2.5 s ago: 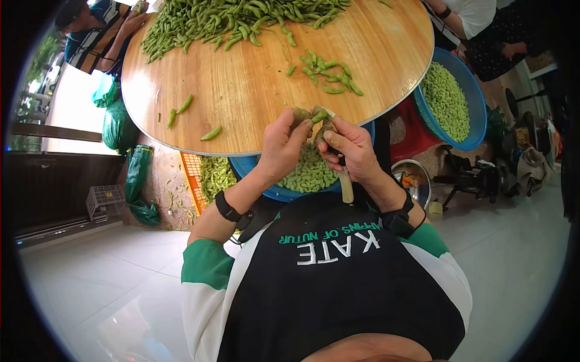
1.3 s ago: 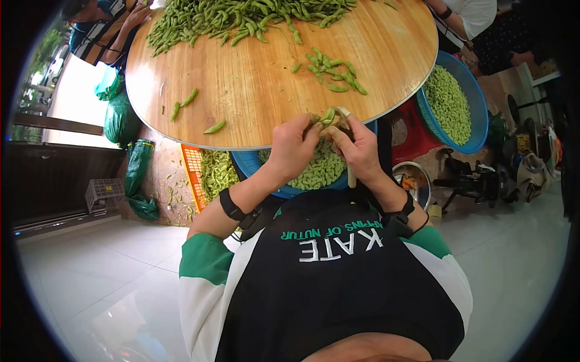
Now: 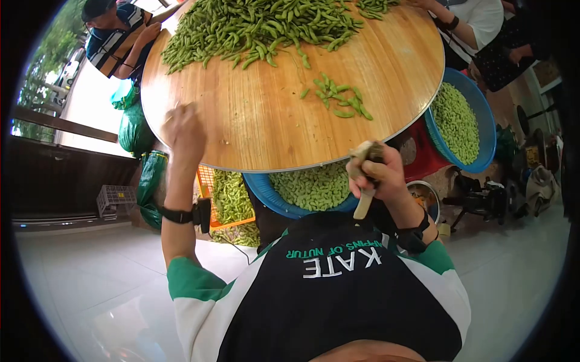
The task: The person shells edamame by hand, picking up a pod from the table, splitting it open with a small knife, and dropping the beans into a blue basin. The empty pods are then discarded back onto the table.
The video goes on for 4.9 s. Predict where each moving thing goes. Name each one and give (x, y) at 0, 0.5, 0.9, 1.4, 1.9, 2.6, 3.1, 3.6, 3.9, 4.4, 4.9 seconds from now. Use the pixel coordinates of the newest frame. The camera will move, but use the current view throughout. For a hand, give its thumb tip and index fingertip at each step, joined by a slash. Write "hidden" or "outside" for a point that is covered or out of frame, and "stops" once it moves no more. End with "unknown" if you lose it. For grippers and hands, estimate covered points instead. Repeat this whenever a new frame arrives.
small knife with cream handle: (368, 190) (440, 229) (449, 249) (347, 171) hidden hidden hidden (354, 196) (354, 192) (352, 185) (366, 183)
green edamame pod: hidden hidden hidden (317, 143) (324, 165) (326, 160) (326, 168) (322, 172) (320, 168) (245, 187) hidden
left hand: (198, 115)/(194, 109) (307, 65)/(298, 65) (304, 91)/(305, 92) (315, 147)/(317, 151) (320, 173)/(316, 171) (321, 172)/(318, 170) (321, 171)/(315, 173) (319, 173)/(321, 179) (317, 175)/(318, 178) (245, 189)/(241, 181) (344, 89)/(339, 86)
right hand: (357, 164)/(350, 160) (524, 236)/(518, 245) (549, 246)/(526, 234) (320, 144)/(320, 136) (327, 169)/(331, 162) (328, 169)/(333, 161) (330, 174)/(334, 168) (330, 175)/(331, 174) (327, 172)/(329, 166) (329, 166)/(329, 159) (362, 152)/(354, 146)

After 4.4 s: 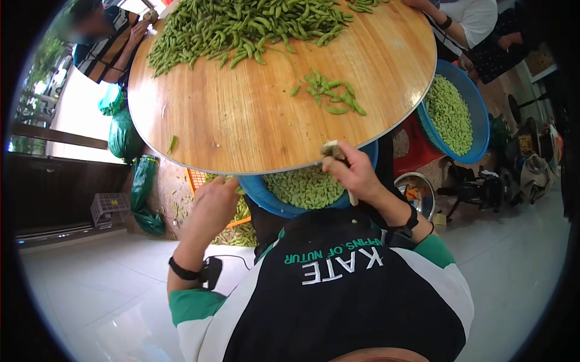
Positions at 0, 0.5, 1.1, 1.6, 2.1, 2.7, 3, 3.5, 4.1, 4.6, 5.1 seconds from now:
small knife with cream handle: (349, 184) (363, 181) (355, 163) (340, 178) (338, 185) (337, 183) (339, 158) (332, 182) (369, 179) (351, 172) (341, 178)
green edamame pod: hidden hidden (319, 87) (315, 122) (310, 130) (316, 133) (319, 143) hidden hidden hidden hidden
green edamame pod: hidden hidden hidden (335, 111) (335, 111) (335, 111) (335, 111) (335, 111) (334, 115) (333, 118) (318, 125)
left hand: (239, 193)/(234, 185) (336, 85)/(330, 82) (312, 90)/(319, 90) (305, 129)/(309, 128) (299, 132)/(307, 132) (304, 142)/(306, 141) (310, 157)/(305, 156) (243, 197)/(245, 193) (346, 105)/(346, 97) (331, 126)/(325, 120) (314, 132)/(307, 124)
right hand: (324, 166)/(324, 158) (358, 149)/(348, 143) (350, 126)/(342, 102) (326, 143)/(311, 123) (326, 146)/(308, 131) (325, 145)/(311, 134) (323, 149)/(327, 124) (321, 179)/(315, 173) (356, 156)/(352, 144) (345, 131)/(332, 122) (332, 139)/(317, 125)

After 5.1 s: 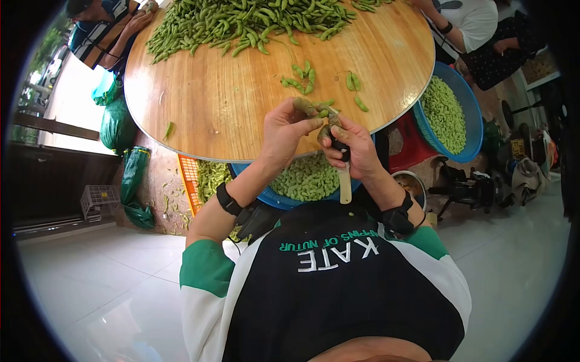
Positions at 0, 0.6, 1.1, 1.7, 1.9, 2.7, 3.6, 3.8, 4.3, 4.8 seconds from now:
small knife with cream handle: (343, 167) (343, 165) (345, 171) (347, 164) (344, 145) (348, 169) (362, 169) (371, 169) (351, 173) (332, 173)
green edamame pod: (323, 113) (319, 118) (321, 120) (327, 124) (323, 131) (320, 152) hidden hidden hidden hidden
green edamame pod: hidden hidden (332, 110) (332, 110) (332, 110) (332, 110) (332, 110) (330, 115) (327, 127) (309, 124)
left hand: (318, 119)/(312, 111) (318, 125)/(315, 118) (317, 128)/(315, 126) (318, 129)/(315, 133) (316, 140)/(314, 139) (316, 161)/(311, 144) (324, 139)/(320, 134) (341, 117)/(339, 111) (323, 124)/(323, 121) (302, 129)/(306, 127)
right hand: (336, 127)/(321, 113) (331, 131)/(316, 116) (335, 132)/(320, 117) (328, 134)/(327, 124) (332, 135)/(334, 122) (325, 158)/(322, 151) (345, 150)/(341, 151) (359, 145)/(350, 140) (338, 135)/(327, 134) (321, 139)/(304, 123)

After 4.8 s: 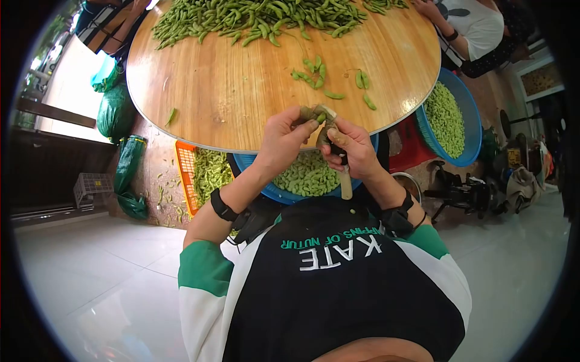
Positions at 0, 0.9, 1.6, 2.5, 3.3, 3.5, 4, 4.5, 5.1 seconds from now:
small knife with cream handle: (343, 167) (353, 144) (384, 172) (345, 164) (351, 168) (355, 166) (360, 163) (345, 147) (363, 157)
green edamame pod: (320, 118) (331, 129) hidden hidden hidden hidden hidden hidden hidden
green edamame pod: (369, 101) (369, 101) hidden (326, 113) (327, 117) (330, 113) (333, 122) (318, 135) hidden
left hand: (315, 122)/(317, 120) (326, 130)/(327, 134) (366, 103)/(370, 100) (320, 117)/(320, 117) (318, 121)/(319, 115) (326, 120)/(327, 113) (332, 117)/(333, 120) (312, 142)/(312, 127) (289, 126)/(290, 119)
right hand: (334, 132)/(317, 116) (333, 141)/(333, 124) (369, 146)/(361, 130) (340, 127)/(321, 112) (345, 120)/(325, 109) (351, 118)/(331, 107) (344, 130)/(335, 114) (324, 148)/(327, 135) (313, 147)/(315, 138)

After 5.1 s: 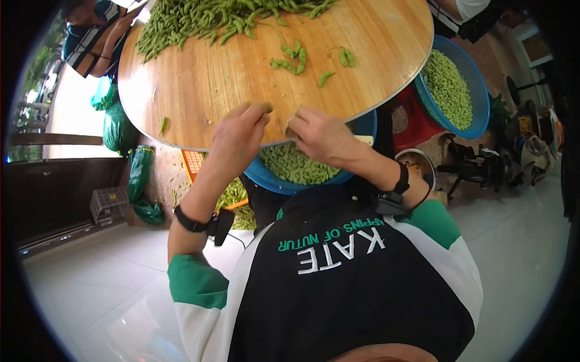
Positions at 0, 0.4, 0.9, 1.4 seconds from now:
left hand: (266, 119)/(267, 112) (325, 80)/(317, 75) (317, 80)/(320, 75) (322, 92)/(323, 91)
right hand: (298, 136)/(298, 127) (329, 144)/(330, 133) (353, 99)/(340, 91) (345, 100)/(332, 89)

